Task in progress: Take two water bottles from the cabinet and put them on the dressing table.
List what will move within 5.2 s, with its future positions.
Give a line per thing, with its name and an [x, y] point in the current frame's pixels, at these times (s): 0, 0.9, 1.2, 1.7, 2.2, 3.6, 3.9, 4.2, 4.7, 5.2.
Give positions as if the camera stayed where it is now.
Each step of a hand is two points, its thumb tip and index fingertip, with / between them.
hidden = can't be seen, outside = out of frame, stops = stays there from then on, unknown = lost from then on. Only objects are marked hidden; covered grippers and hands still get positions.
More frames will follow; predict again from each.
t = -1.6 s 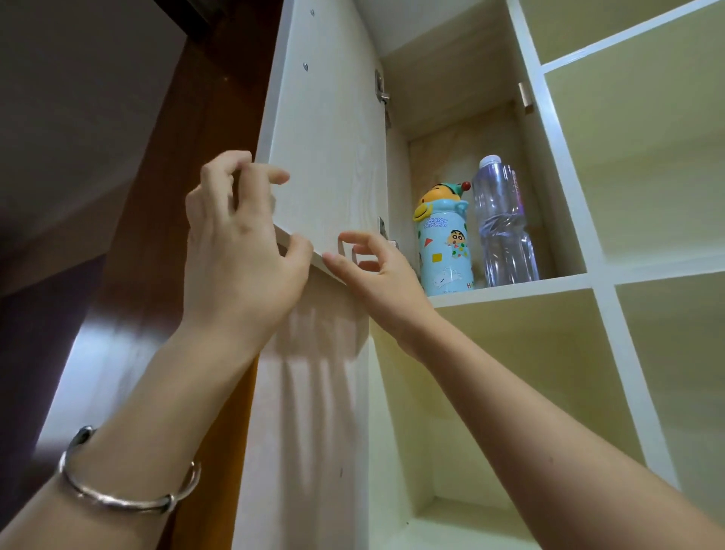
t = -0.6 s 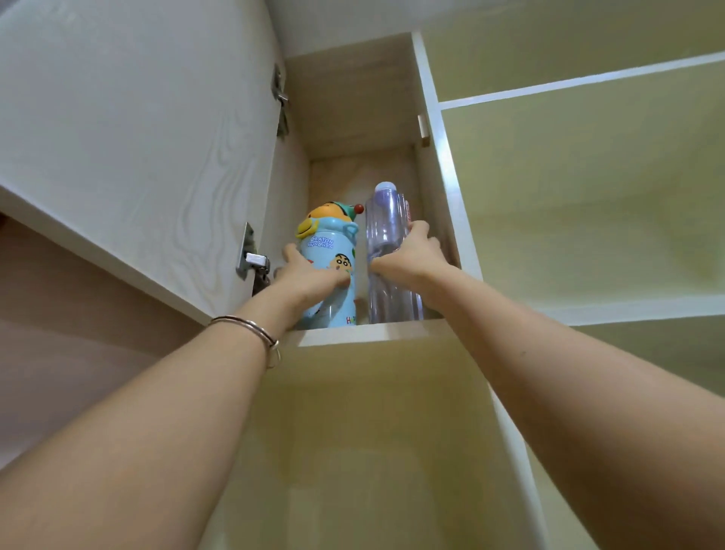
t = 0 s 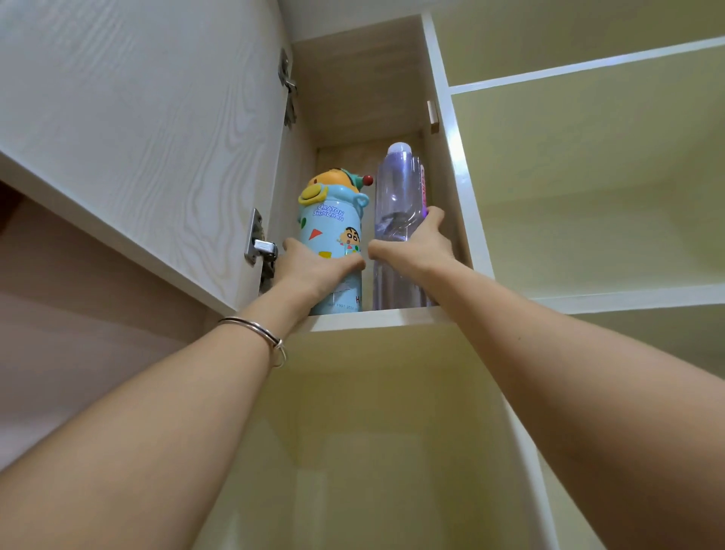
blue cartoon character water bottle: [332, 240] [348, 412] hidden hidden hidden hidden hidden hidden hidden hidden
clear plastic water bottle with white cap: [400, 227] outside hidden hidden hidden hidden hidden hidden hidden hidden
left hand: [365, 258]/[311, 250] [504, 471]/[429, 399] unknown
right hand: [371, 247]/[417, 216] [646, 431]/outside unknown

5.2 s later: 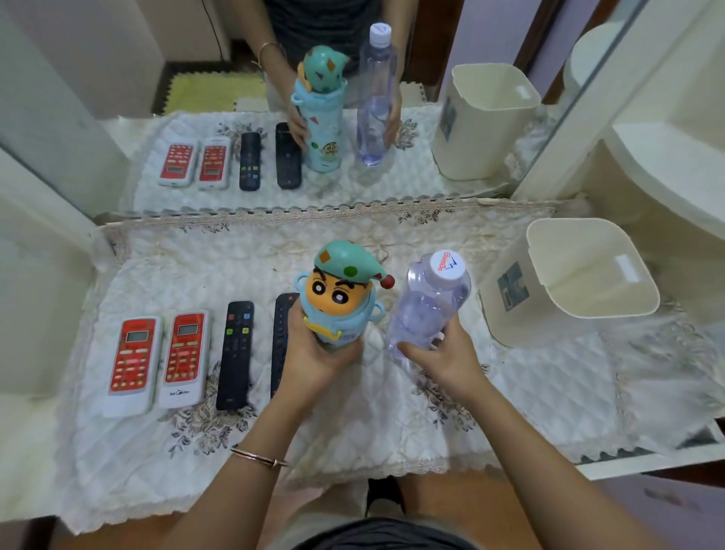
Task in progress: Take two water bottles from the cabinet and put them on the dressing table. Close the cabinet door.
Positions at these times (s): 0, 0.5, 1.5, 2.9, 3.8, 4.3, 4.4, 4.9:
left hand: [360, 337]/[332, 304] [372, 335]/[337, 323] [378, 429]/[384, 416] unknown
right hand: [397, 346]/[415, 302] [387, 337]/[416, 307] [517, 480]/[521, 462] unknown

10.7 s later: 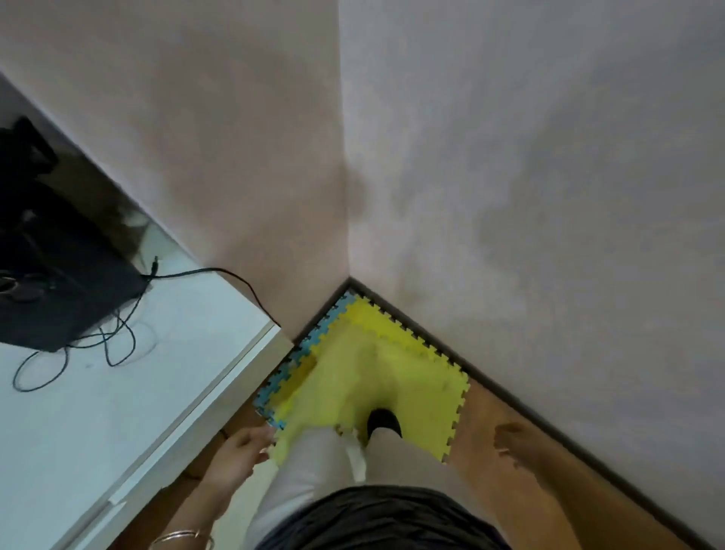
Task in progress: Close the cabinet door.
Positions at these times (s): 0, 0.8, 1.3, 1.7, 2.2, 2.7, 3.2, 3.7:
left hand: [270, 430]/[276, 434] [237, 448]/[247, 446] [164, 362]/[166, 352] unknown
right hand: [499, 433]/[494, 439] [403, 324]/[400, 326] [245, 202]/[234, 202] unknown

